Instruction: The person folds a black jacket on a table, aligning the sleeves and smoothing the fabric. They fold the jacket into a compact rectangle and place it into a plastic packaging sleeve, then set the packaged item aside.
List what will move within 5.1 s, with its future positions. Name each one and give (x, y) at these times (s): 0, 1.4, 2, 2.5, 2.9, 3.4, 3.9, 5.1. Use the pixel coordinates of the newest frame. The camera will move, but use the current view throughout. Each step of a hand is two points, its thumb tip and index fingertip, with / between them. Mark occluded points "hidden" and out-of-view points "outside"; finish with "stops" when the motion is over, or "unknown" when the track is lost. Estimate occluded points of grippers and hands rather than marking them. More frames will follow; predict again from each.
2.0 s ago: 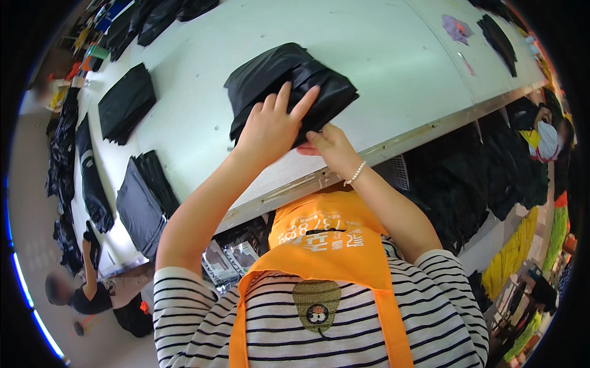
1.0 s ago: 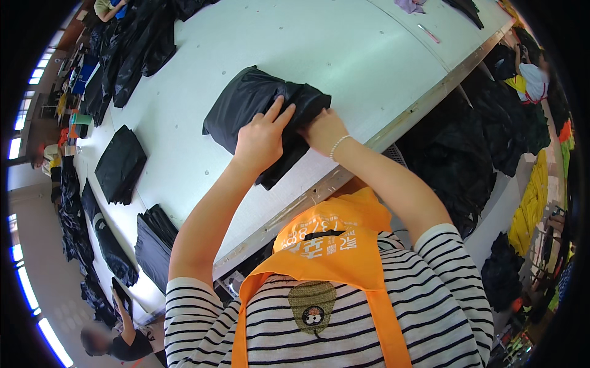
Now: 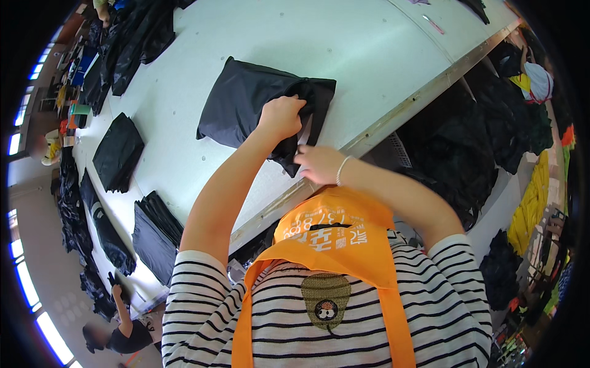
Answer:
black HIMALAYA plastic package with folded jacket: (260, 109) (295, 120) (291, 122) (303, 124) (304, 124) (302, 117) (325, 104) (322, 317)
left hand: (292, 115)/(302, 105) (326, 104)/(331, 88) (310, 102)/(317, 90) (312, 77)/(308, 81) (311, 77)/(309, 81) (307, 66)/(302, 70) (287, 121)/(265, 114) (346, 323)/(345, 326)
right hand: (303, 167)/(302, 161) (347, 118)/(349, 96) (321, 90)/(323, 91) (319, 74)/(318, 76) (321, 78)/(322, 79) (348, 167)/(348, 163) (392, 107)/(383, 110) (305, 298)/(309, 292)

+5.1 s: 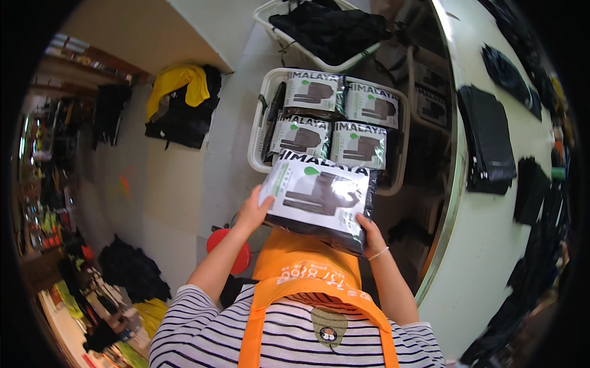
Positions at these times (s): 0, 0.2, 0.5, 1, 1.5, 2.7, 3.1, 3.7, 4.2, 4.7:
black HIMALAYA plastic package with folded jacket: (318, 201) (296, 152) (276, 82) (269, 77) (279, 82) hidden hidden hidden hidden hidden
black hooded jacket: hidden hidden hidden hidden hidden outside outside outside (269, 327) (272, 366)
loose black garment: hidden hidden hidden hidden hidden (276, 308) (278, 348) (340, 352) (304, 351) (309, 354)
left hand: (268, 198)/(259, 184) (250, 206)/(242, 199) (247, 286)/(246, 287) (247, 268)/(249, 270) (243, 201)/(243, 199) (404, 294)/(428, 302) (384, 313)/(406, 321) (331, 356)/(337, 353) (314, 364)/(326, 362) (305, 347)/(309, 346)
right hand: (358, 213)/(351, 211) (316, 156)/(324, 156) (279, 89)/(297, 88) (268, 88)/(286, 80) (335, 237)/(335, 239) (255, 330)/(247, 324) (295, 365)/(293, 365) (314, 362)/(312, 367) (256, 325)/(250, 321) (318, 351)/(319, 353)

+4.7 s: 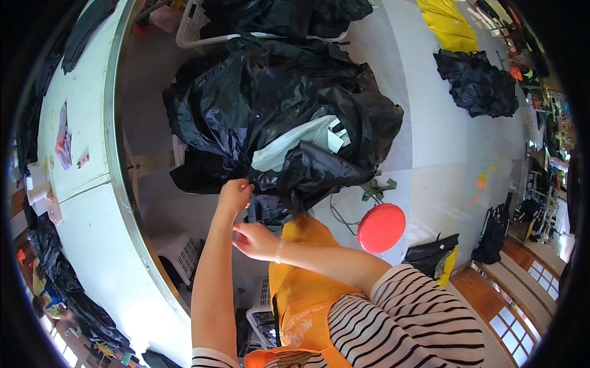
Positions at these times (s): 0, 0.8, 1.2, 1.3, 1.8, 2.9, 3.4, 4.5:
black hooded jacket: (309, 166) (221, 278) (219, 246) (212, 252) (176, 290) outside (257, 362) (259, 345)
left hand: (252, 187)/(247, 189) (203, 297)/(201, 282) (186, 281)/(186, 269) (175, 282)/(175, 269) outside outside outside outside
right hand: (240, 240)/(232, 227) (242, 332)/(222, 317) (301, 211)/(309, 199) (279, 224)/(285, 198) (325, 146)/(318, 136) (228, 361)/(219, 358) (252, 241)/(266, 209) (321, 177)/(320, 173)

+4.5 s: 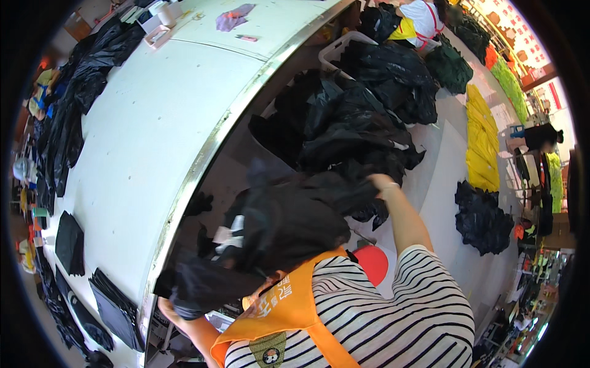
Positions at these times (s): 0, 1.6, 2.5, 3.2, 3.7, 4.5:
black hooded jacket: (272, 230) (209, 310) (118, 230) (176, 165) (157, 158) (162, 157)
left hand: (172, 294)/(169, 278) (118, 356)/(127, 360) (86, 325)/(79, 321) (122, 198)/(112, 195) (109, 172)/(102, 167) (133, 142)/(127, 140)
right hand: (366, 175)/(363, 175) (211, 261)/(198, 257) outside (160, 92)/(168, 85) (143, 110)/(136, 98) (144, 123)/(142, 121)

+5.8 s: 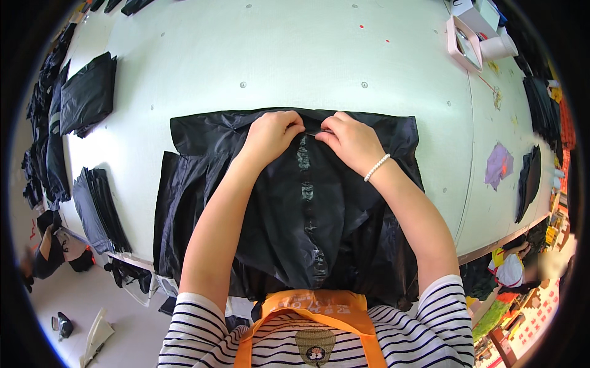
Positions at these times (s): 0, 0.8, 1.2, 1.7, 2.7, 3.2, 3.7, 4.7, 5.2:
black hooded jacket: (295, 207) (296, 204) (275, 208) (290, 213) (281, 223) (305, 213) (312, 210) stops
pink thread snips: (315, 133) (304, 131) (405, 159) (381, 223) (405, 191) (412, 185) (416, 188) (399, 184) (409, 186)
left hand: (300, 129)/(296, 125) (296, 122)/(296, 123) (230, 318)/(232, 312) (249, 244)/(251, 241) (230, 203)/(218, 177) (361, 212)/(361, 176) (380, 193)/(376, 180) (379, 180)/(377, 179) (381, 191)/(379, 190)
right hand: (318, 136)/(329, 132) (312, 134)/(320, 130) (391, 157)/(391, 161) (370, 219)/(358, 228) (396, 182)/(399, 173) (392, 184)/(399, 176) (393, 187)/(399, 175) (394, 188)/(401, 181) (390, 188)/(399, 187)

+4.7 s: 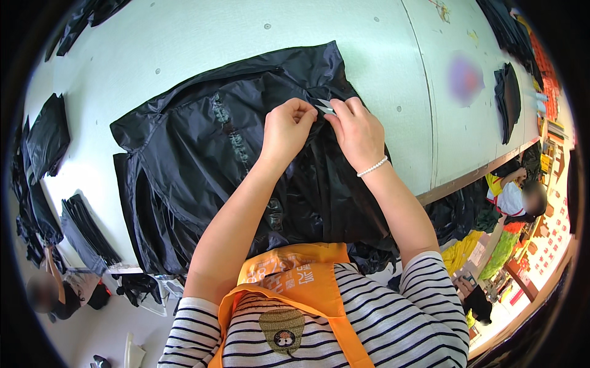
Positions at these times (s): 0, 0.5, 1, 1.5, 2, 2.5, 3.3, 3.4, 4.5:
black hooded jacket: (249, 156) (250, 159) (249, 159) (251, 161) (252, 161) (255, 159) (255, 158) (254, 159) (257, 166)
pink thread snips: (327, 108) (343, 107) (336, 118) (337, 120) (325, 128) (356, 126) (370, 102) (371, 103) (303, 160)
left hand: (312, 112)/(311, 113) (314, 122)/(313, 122) (306, 174)/(304, 170) (308, 189)/(306, 185) (303, 190)/(302, 185) (297, 192)/(296, 189) (294, 193)/(293, 190) (295, 194)/(294, 191) (283, 189)/(282, 187)
right hand: (330, 116)/(335, 105) (326, 117)/(339, 115) (319, 128)/(332, 135) (328, 130)/(332, 125) (319, 132)/(319, 127) (338, 131)/(340, 126) (352, 103)/(349, 103) (353, 103)/(351, 102) (308, 166)/(312, 159)

